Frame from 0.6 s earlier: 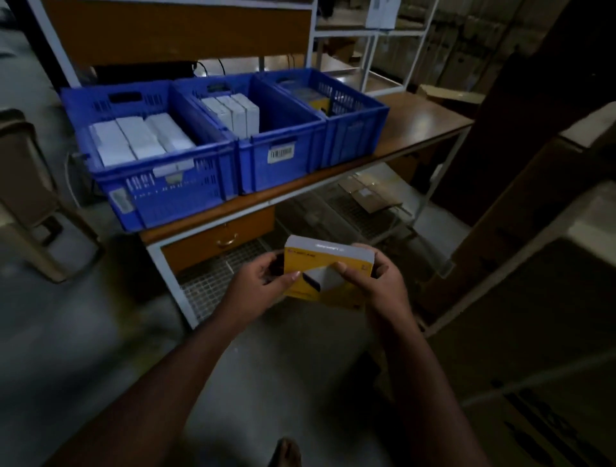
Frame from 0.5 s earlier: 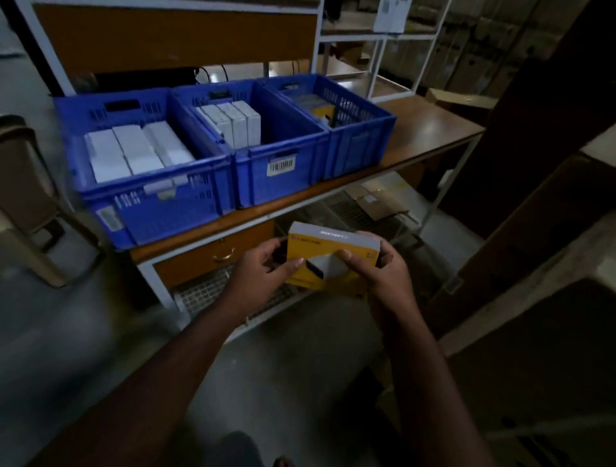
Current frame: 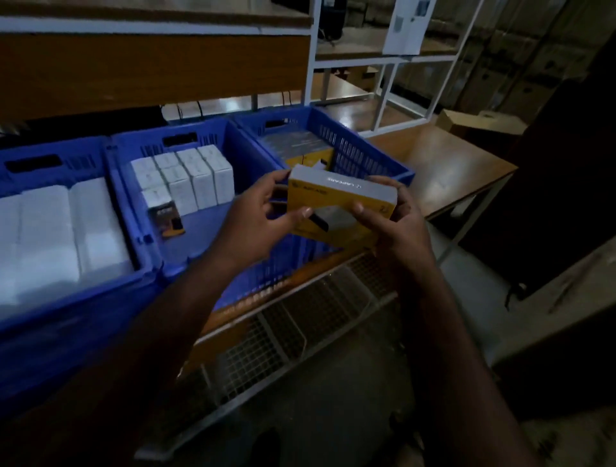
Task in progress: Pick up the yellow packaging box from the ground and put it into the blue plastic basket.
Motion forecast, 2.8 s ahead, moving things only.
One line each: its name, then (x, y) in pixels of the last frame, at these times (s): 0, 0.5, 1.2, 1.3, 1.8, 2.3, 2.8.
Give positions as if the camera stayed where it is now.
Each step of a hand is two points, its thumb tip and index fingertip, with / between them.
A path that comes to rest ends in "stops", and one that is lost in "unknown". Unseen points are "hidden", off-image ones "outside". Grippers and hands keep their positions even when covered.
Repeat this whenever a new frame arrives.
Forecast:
yellow and grey packaging box: (341, 204) (332, 137) (296, 169) (292, 171) (291, 174) (290, 178) hidden
left hand: (306, 211)/(293, 171) (318, 142)/(313, 118) (282, 165)/(276, 170) (277, 168)/(271, 173) (283, 174)/(268, 162) (278, 174)/(266, 170) (288, 163)/(277, 158)
right hand: (356, 209)/(369, 182) (346, 142)/(348, 123) (304, 160)/(301, 157) (303, 160)/(297, 157) (302, 164)/(300, 158) (301, 169)/(290, 158) (296, 169)/(287, 149)

